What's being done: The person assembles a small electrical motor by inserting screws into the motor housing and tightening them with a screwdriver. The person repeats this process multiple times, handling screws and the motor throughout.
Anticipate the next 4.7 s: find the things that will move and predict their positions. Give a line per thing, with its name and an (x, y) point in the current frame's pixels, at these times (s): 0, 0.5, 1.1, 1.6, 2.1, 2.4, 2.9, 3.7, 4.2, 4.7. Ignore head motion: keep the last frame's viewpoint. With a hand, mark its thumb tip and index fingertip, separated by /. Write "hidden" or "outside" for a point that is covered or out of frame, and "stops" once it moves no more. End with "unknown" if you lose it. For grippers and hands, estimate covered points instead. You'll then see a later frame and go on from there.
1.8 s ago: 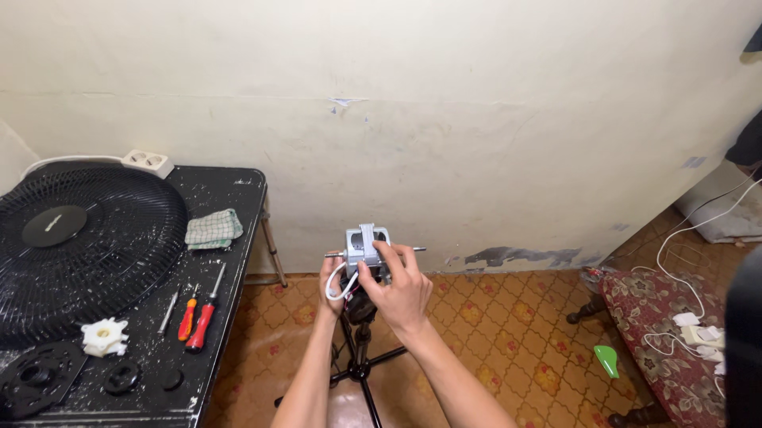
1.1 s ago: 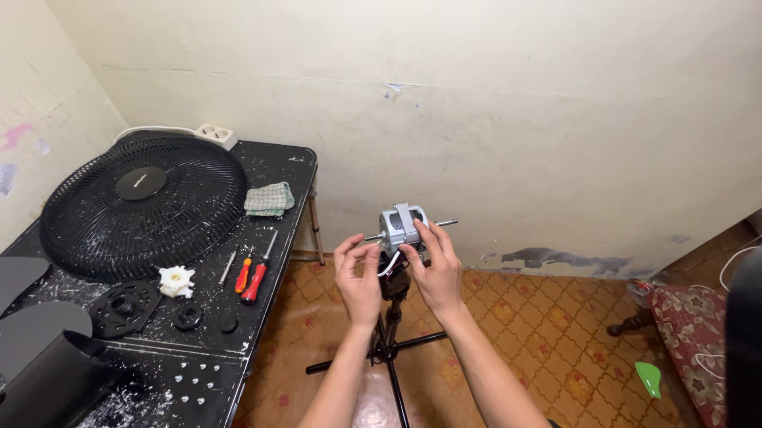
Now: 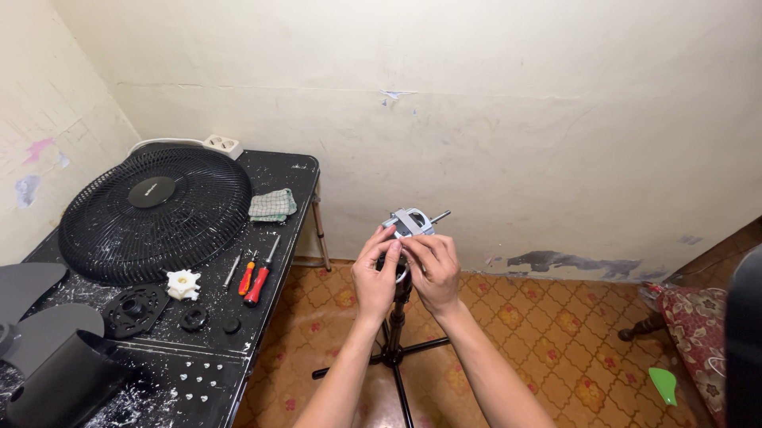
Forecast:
silver fan motor with black stand: (408, 226) (406, 228) (398, 223) (399, 223) (400, 224) (402, 224) (401, 222) (402, 225) (395, 223) (391, 224)
left hand: (396, 244)/(400, 242) (403, 252)/(400, 244) (388, 249)/(392, 234) (399, 251)/(397, 239) (398, 250)/(397, 239) (397, 250)/(396, 240) (391, 249)/(393, 236) (317, 266)/(316, 250) (235, 287)/(232, 285) (248, 278)/(234, 280)
right hand: (403, 247)/(404, 238) (436, 242)/(436, 234) (420, 234)/(421, 231) (418, 236)/(420, 231) (413, 245)/(418, 234) (405, 244)/(416, 236) (401, 242)/(415, 232) (404, 240)/(419, 230) (397, 239)/(413, 229) (396, 239)/(409, 229)

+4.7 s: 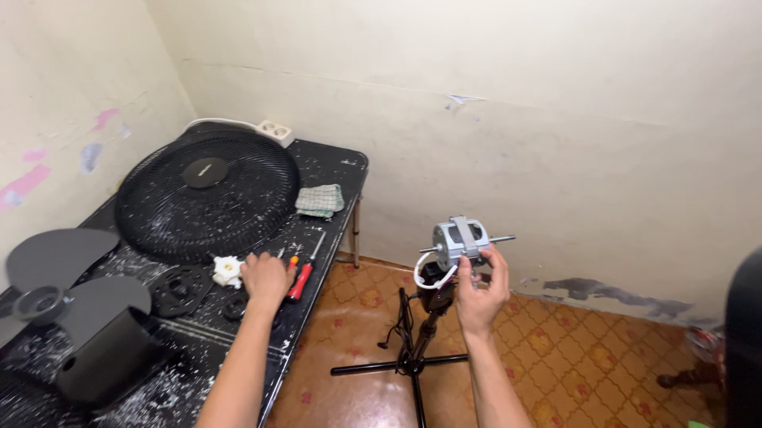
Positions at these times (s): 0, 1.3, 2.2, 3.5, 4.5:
orange and red screwdriver: (293, 263) (379, 262) (420, 263) (421, 261) (425, 269)
left hand: (294, 270)/(279, 271) (381, 265)/(379, 251) (424, 260)/(421, 253) (426, 257)/(421, 255) (430, 271)/(427, 257)

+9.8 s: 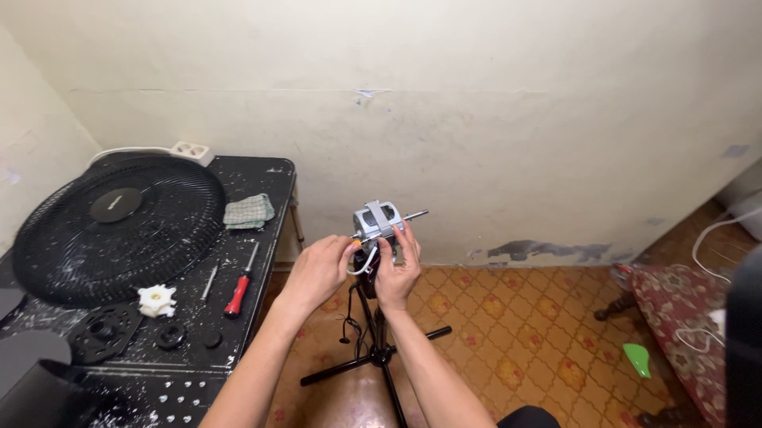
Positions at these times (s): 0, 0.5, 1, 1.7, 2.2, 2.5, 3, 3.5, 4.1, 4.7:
left hand: (354, 246)/(350, 245) (360, 245)/(356, 247) (368, 252)/(356, 246) (366, 253)/(356, 244) (357, 251)/(348, 250) (354, 250)/(348, 253) (350, 257)/(349, 239) (351, 251)/(342, 258) (356, 254)/(337, 250) (360, 249)/(353, 262)
right hand: (381, 239)/(393, 226) (384, 242)/(397, 228) (385, 244)/(397, 230) (382, 246)/(395, 231) (398, 243)/(396, 234) stops

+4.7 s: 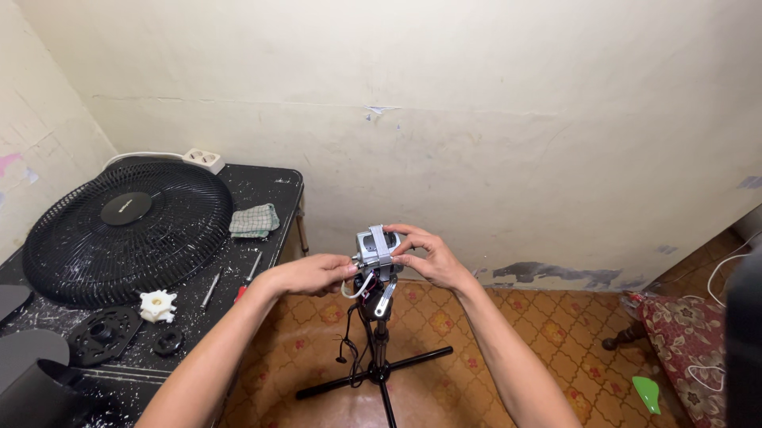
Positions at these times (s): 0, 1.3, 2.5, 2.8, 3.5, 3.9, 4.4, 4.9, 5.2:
orange and red screwdriver: (352, 264) (225, 286) (229, 283) (227, 285) (222, 294) stops
left hand: (357, 267)/(351, 279) (228, 287)/(220, 278) (236, 285)/(227, 279) (245, 260)/(237, 258) (382, 313)/(350, 259) (380, 303)/(350, 268) (370, 297)/(371, 292) (378, 322)/(374, 296) (374, 324)/(356, 282)
right hand: (396, 260)/(397, 258) (395, 267)/(396, 253) (393, 283)/(391, 254) (395, 286)/(392, 254) (388, 302)/(386, 312) (421, 299)/(419, 306) (386, 300)/(393, 295) (392, 286)/(374, 281) (405, 292)/(392, 285)

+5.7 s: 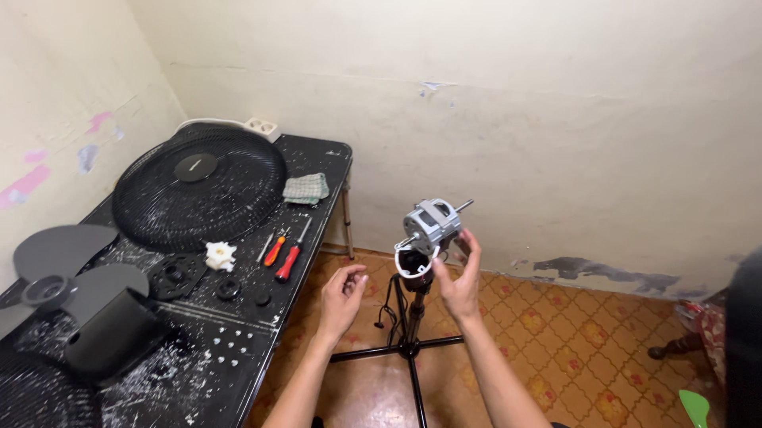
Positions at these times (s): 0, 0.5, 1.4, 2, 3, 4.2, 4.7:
silver fan motor with black stand: (432, 225) (423, 224) (430, 221) (427, 212) (423, 210) stops
left hand: (366, 279)/(362, 267) (402, 255)/(391, 209) (423, 251)/(407, 209) (417, 276)/(372, 248) (389, 231)/(383, 208) (296, 280)/(294, 259) (174, 339)/(171, 325)
right hand: (438, 262)/(466, 232) (423, 267)/(462, 223) (436, 268)/(459, 218) (438, 247)/(455, 220) (425, 239)/(444, 198) (423, 247)/(455, 219) (307, 282)/(306, 276)

